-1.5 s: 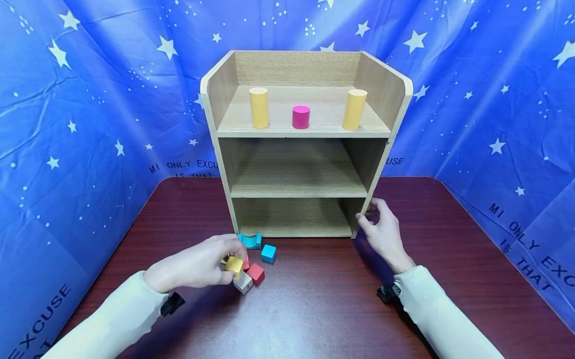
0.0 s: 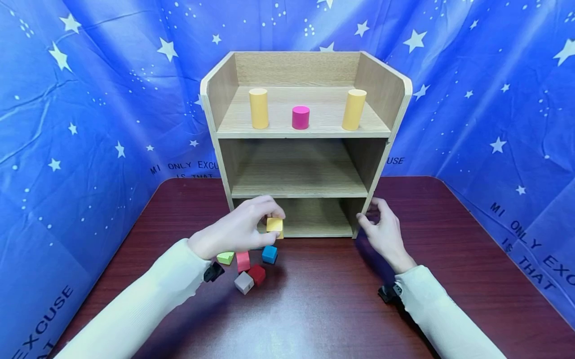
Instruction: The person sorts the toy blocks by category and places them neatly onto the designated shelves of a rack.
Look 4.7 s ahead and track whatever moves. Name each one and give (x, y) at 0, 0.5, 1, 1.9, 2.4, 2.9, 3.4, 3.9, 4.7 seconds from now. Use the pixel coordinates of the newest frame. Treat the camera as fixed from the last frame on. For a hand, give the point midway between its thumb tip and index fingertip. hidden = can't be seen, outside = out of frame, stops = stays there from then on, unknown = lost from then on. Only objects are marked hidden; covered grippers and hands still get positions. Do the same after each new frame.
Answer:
yellow cube block: (275, 227) (291, 213) (302, 202) (317, 185) (328, 182) (335, 181) (339, 179) stops
left hand: (283, 228) (299, 214) (311, 202) (327, 185) (337, 181) (344, 180) (349, 179) stops

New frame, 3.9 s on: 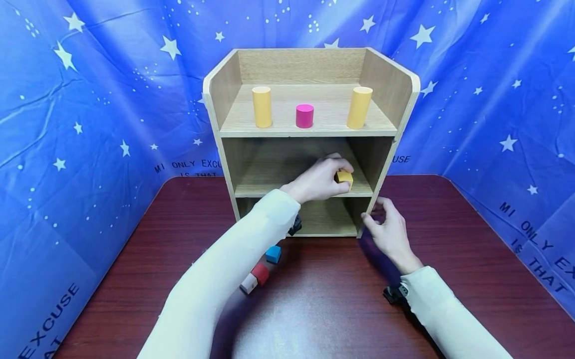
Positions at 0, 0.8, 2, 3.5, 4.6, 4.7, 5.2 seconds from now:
left hand: (355, 179) (354, 179) (325, 190) (294, 227) (280, 252) (279, 254) (274, 262)

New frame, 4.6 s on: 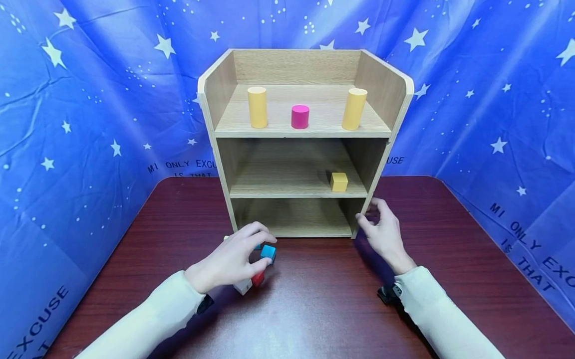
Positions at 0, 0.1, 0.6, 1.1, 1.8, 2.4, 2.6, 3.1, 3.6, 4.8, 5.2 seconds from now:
left hand: (275, 253) (274, 255) (269, 263) (264, 269) (256, 278) (251, 282) (250, 284) (249, 288) (248, 289) stops

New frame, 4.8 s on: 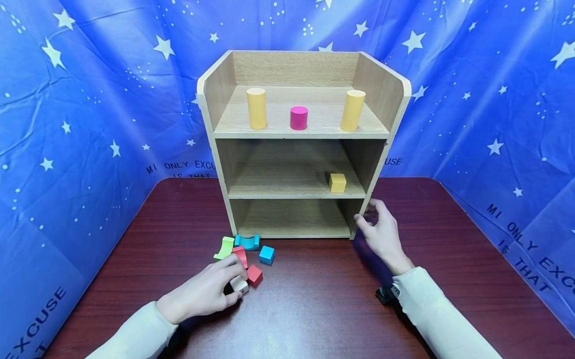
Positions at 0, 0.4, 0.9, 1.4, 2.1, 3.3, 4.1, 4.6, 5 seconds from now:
pale wooden cube block: (239, 285) (238, 285) (240, 283) (241, 270) (249, 256) (268, 240) (277, 224) (282, 212) (288, 206)
left hand: (245, 292) (243, 290) (246, 287) (246, 274) (254, 260) (274, 245) (284, 227) (290, 214) (296, 207)

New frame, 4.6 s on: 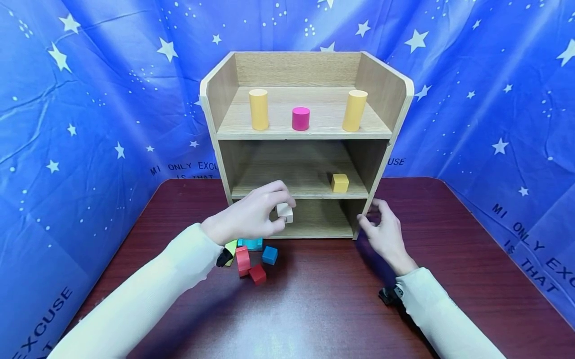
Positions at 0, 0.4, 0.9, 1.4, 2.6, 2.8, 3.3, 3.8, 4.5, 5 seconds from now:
pale wooden cube block: (285, 212) (290, 206) (297, 194) (306, 186) (312, 181) stops
left hand: (292, 215) (298, 207) (305, 194) (314, 185) (319, 181) (320, 181) (320, 181) (320, 181) (316, 182) (310, 186)

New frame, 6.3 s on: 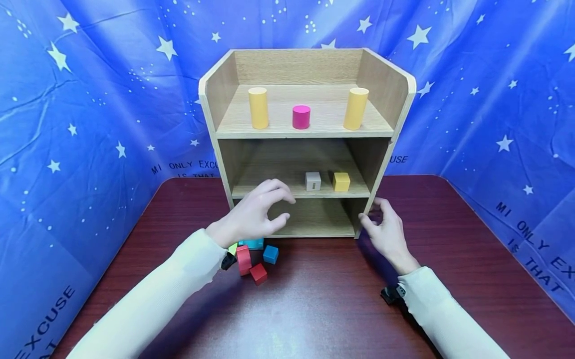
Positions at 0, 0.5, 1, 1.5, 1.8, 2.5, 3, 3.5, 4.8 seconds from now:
left hand: (294, 209) (289, 222) (282, 236) (275, 246) (271, 252) (265, 263) (266, 271) (267, 275) (267, 278)

